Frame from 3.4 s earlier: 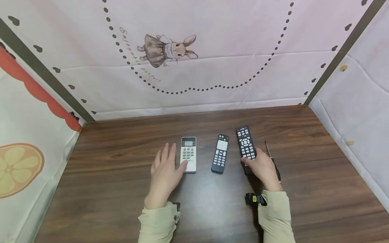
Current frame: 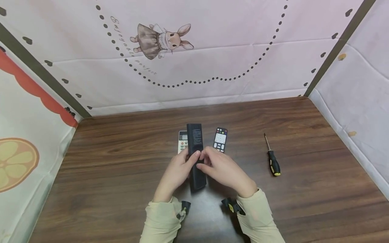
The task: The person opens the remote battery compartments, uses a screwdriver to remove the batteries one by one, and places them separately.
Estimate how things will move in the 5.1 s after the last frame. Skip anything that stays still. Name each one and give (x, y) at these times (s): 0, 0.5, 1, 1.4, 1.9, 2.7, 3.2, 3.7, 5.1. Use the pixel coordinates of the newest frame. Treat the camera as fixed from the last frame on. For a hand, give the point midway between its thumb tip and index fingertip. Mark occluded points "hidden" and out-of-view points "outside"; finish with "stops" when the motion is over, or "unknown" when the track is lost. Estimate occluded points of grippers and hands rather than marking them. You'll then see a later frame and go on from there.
black battery cover: (199, 175) (199, 171) (222, 156) (244, 152) (249, 153) stops
black and yellow screwdriver: (272, 155) (272, 155) (272, 155) (272, 155) (272, 155) (272, 155) (272, 155) (272, 155) (248, 153)
left hand: (192, 150) (189, 149) (187, 148) (188, 148) (189, 148) (188, 149) (187, 147) (179, 145) (185, 145)
right hand: (192, 162) (191, 162) (210, 151) (234, 144) (241, 145) (243, 148) (241, 147) (254, 146) (255, 152)

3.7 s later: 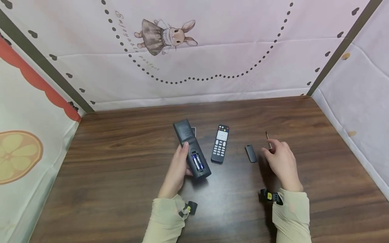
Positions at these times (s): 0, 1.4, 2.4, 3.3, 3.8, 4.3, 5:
large black remote: (192, 149) (198, 149) (200, 149) stops
black and yellow screwdriver: (270, 148) (256, 150) (229, 152) (221, 152) (205, 136) (204, 134) (209, 134)
blue battery: (199, 161) (202, 164) (202, 165) (203, 167) (201, 166) (201, 166) (203, 168)
left hand: (182, 141) (187, 141) (187, 142) (196, 145) (194, 145) (194, 145) (197, 146)
right hand: (256, 144) (256, 150) (226, 154) (219, 156) (209, 134) (209, 128) (214, 125)

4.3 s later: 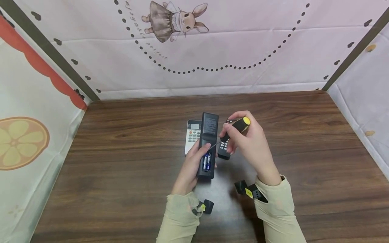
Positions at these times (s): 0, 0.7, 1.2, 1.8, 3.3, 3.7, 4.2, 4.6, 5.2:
large black remote: (208, 145) (209, 146) (209, 146) (207, 146) (194, 141) stops
black and yellow screwdriver: (229, 135) (233, 134) (235, 134) (237, 133) (223, 144) stops
blue battery: (208, 161) (210, 163) (211, 164) (210, 164) (202, 154) stops
blue battery: (205, 161) (207, 163) (207, 164) (207, 164) (199, 155) stops
left hand: (201, 139) (204, 141) (205, 142) (205, 143) (189, 136) (189, 135) (191, 137) stops
right hand: (219, 122) (225, 120) (227, 119) (230, 119) (211, 136) (208, 138) (206, 146) stops

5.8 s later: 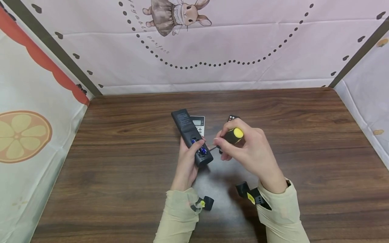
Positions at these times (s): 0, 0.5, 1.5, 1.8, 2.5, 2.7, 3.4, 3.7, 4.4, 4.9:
large black remote: (193, 138) (195, 138) (210, 142) (232, 140) (263, 134) stops
black and yellow screwdriver: (224, 141) (229, 140) (260, 104) (268, 105) (297, 93) (301, 93) (316, 105) (318, 105) (314, 105) (312, 106)
blue battery: (202, 148) (204, 149) (220, 155) (241, 159) hidden hidden hidden hidden hidden hidden
blue battery: (199, 150) (201, 151) (217, 156) (237, 159) hidden hidden hidden hidden hidden hidden
left hand: (189, 134) (192, 135) (206, 137) (224, 135) (252, 131) (252, 133) (255, 128) (257, 126) (257, 128) (255, 128)
right hand: (210, 140) (218, 134) (256, 105) (271, 102) (299, 97) (303, 98) (293, 112) (295, 113) (293, 112) (291, 113)

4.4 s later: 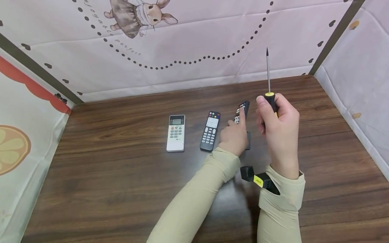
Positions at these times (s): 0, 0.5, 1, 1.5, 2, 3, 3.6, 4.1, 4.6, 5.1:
large black remote: (238, 126) (240, 125) (237, 126) (233, 129) (232, 136) (232, 143) stops
black and yellow screwdriver: (270, 97) (269, 98) (264, 99) (259, 99) (260, 99) (255, 104) (254, 111) (255, 121) (256, 128) (256, 135)
left hand: (235, 123) (232, 123) (229, 125) (223, 127) (222, 132) (224, 146) (224, 148) (221, 145) (211, 136) (210, 143)
right hand: (252, 105) (251, 106) (246, 107) (241, 107) (243, 107) (239, 112) (241, 119) (241, 125) (244, 132) (246, 137)

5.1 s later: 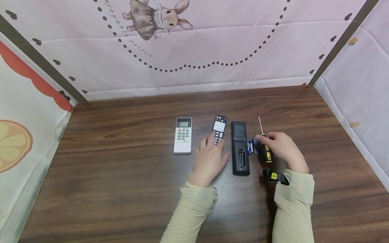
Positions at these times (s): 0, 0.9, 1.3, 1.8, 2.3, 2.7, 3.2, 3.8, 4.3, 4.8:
black and yellow screwdriver: (264, 139) (262, 141) (258, 142) (259, 141) (261, 140) (260, 140) (259, 140) (258, 141) (253, 135) (253, 135)
left hand: (218, 146) (208, 153) (208, 149) (208, 139) (208, 136) (208, 134) (209, 135) (210, 134) (209, 132) (209, 130)
right hand: (254, 141) (255, 143) (253, 143) (254, 141) (256, 138) (255, 139) (254, 138) (254, 137) (253, 127) (223, 126)

